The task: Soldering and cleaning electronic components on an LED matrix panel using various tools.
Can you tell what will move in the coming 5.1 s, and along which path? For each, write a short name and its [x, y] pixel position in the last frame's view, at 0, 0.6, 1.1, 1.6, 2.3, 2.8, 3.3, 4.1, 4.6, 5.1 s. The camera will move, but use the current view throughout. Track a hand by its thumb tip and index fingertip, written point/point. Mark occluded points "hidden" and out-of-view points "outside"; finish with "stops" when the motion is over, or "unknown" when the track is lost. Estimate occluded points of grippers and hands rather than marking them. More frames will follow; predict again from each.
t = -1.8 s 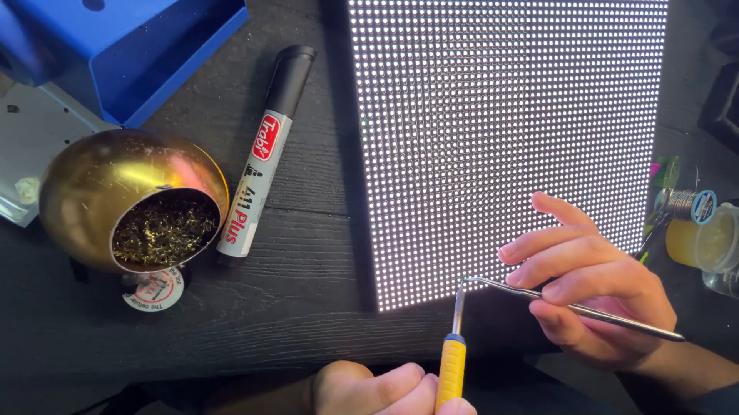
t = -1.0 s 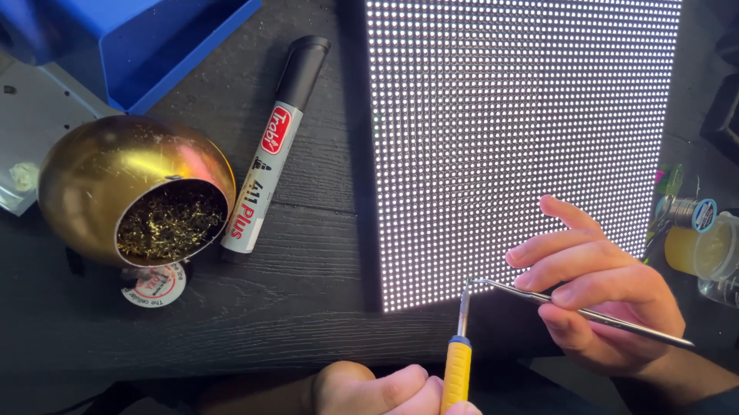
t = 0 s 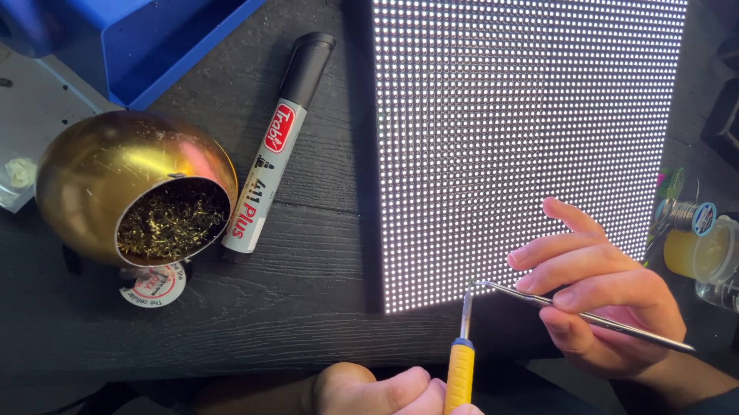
yellow-handled soldering iron: hidden [463, 353] [463, 353] [463, 355] [461, 354] [457, 361] [452, 377] hidden hidden [458, 357]

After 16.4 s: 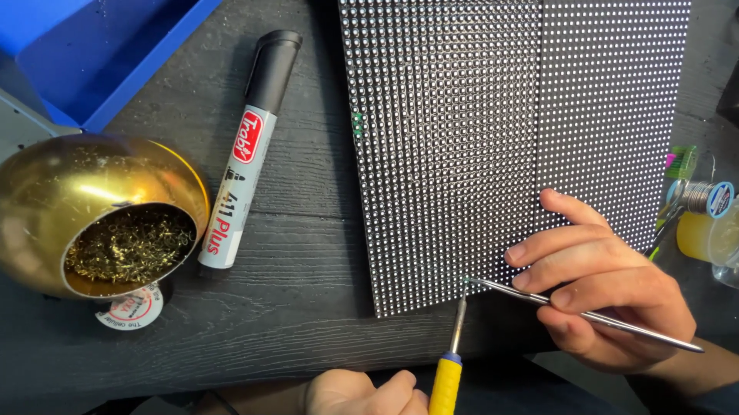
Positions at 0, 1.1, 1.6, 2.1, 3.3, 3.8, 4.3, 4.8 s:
yellow-handled soldering iron: [450, 365] [446, 366] [436, 372] [430, 372] stops
metal tweezers: [587, 315] [595, 310] [605, 307] [619, 307] [610, 306] [608, 309] stops
left hand: [439, 411]/[421, 394] [403, 387]/[410, 386] outside/[388, 396] [382, 388]/[387, 397] [369, 366]/[386, 376] [367, 369]/[385, 377] stops
right hand: [553, 315]/[563, 307] [561, 311]/[568, 301] [565, 310]/[569, 303] [575, 311]/[580, 300] [563, 310]/[570, 300] [563, 315]/[566, 303] stops

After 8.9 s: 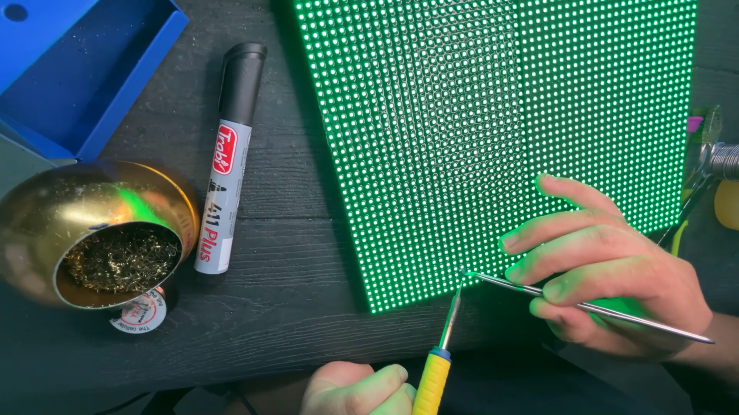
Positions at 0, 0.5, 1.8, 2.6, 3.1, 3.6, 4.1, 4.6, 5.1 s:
left hand: [402, 378]/[410, 381] [372, 375]/[390, 358] [392, 373]/[405, 376] [421, 390]/[423, 395] [393, 377]/[406, 374] [388, 369]/[407, 371] [394, 370]/[408, 374] [378, 367]/[399, 367] [380, 368]/[399, 368]
right hand: [547, 310]/[546, 312] [547, 310]/[548, 309] [551, 309]/[560, 295] stops

